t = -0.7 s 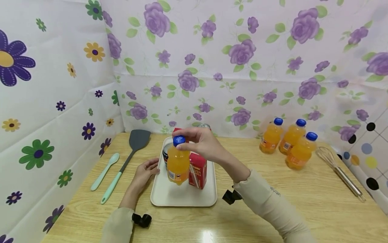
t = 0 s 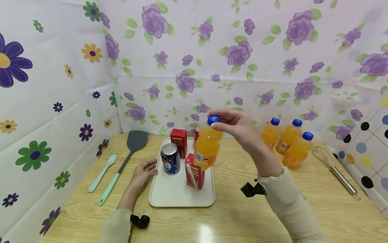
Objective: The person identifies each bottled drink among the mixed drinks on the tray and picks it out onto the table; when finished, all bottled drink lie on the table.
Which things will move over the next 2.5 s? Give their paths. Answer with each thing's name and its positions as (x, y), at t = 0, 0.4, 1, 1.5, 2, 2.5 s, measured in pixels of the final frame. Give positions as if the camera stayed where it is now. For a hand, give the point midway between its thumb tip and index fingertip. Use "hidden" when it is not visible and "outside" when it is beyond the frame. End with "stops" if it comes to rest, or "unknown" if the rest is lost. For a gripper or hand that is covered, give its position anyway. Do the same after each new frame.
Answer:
orange juice bottle with blue cap: (207, 144) (236, 146) (267, 149) (278, 149) (278, 150) hidden
right hand: (208, 119) (236, 122) (267, 129) (275, 130) (277, 131) unknown

